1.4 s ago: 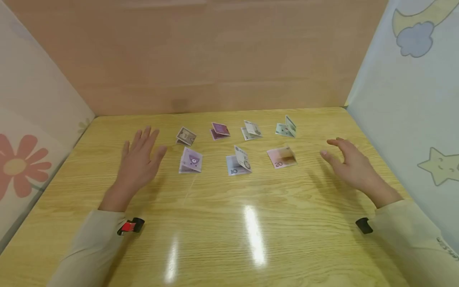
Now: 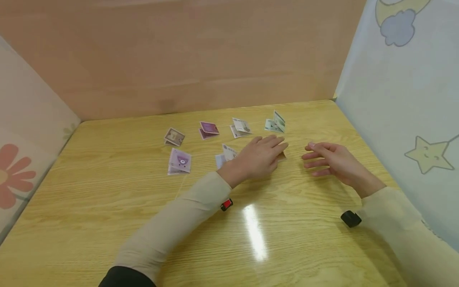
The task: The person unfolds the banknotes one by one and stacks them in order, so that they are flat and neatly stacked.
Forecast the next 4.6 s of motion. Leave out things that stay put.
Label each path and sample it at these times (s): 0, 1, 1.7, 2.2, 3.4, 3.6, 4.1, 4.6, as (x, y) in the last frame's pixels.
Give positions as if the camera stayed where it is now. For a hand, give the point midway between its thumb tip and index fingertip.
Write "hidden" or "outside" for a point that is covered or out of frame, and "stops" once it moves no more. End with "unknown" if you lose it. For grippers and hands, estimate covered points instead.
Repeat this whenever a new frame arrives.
pinkish-brown 20 toy banknote: hidden (276, 155) (275, 155) (278, 155) (270, 163) (265, 163) (258, 166) (253, 167)
left hand: (287, 153) (277, 175) (276, 176) (276, 175) (264, 154) (260, 154) (251, 156) (235, 157)
right hand: (313, 147) (294, 136) (282, 139) (286, 138) (283, 143) (282, 137) (270, 139) (275, 149)

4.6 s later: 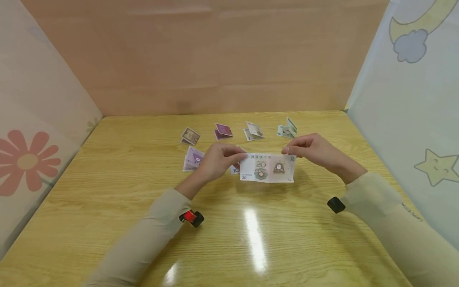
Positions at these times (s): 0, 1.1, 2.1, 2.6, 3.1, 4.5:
pinkish-brown 20 toy banknote: (267, 167) (243, 201) (243, 203) (245, 199) stops
blue 10 toy banknote: (235, 168) (235, 168) (235, 168) (235, 168) (235, 168) (241, 161)
left hand: (251, 156) (223, 195) (222, 197) (222, 192) (228, 177) (234, 176)
right hand: (289, 152) (264, 191) (263, 194) (264, 188) (267, 179) (254, 150)

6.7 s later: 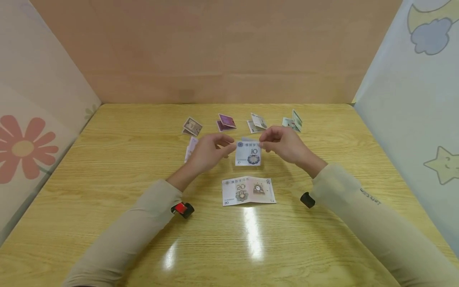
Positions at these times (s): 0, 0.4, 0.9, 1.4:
right hand: (264, 143) (263, 145) (261, 134) (254, 135)

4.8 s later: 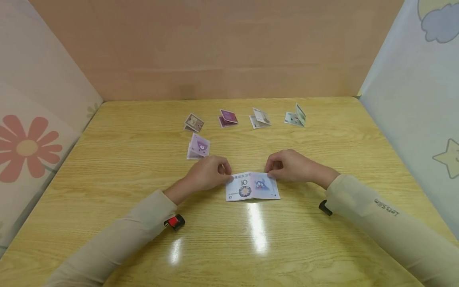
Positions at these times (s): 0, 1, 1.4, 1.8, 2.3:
left hand: (233, 179) (192, 161) (191, 165) stops
right hand: (273, 175) (253, 150) (239, 144) (223, 139) (213, 139)

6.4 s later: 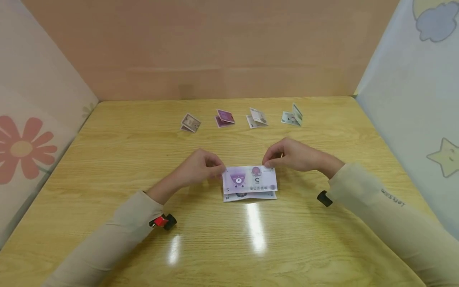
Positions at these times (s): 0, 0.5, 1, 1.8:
left hand: (227, 172) (227, 180) (227, 181) (238, 164)
right hand: (269, 167) (269, 178) (269, 178) (284, 162)

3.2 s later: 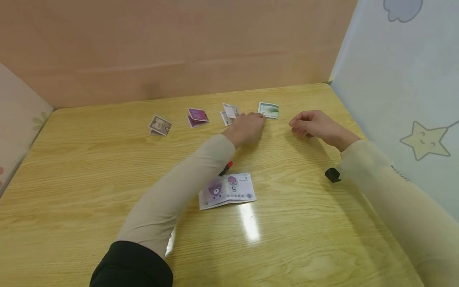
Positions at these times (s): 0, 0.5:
right hand: (296, 124) (286, 104)

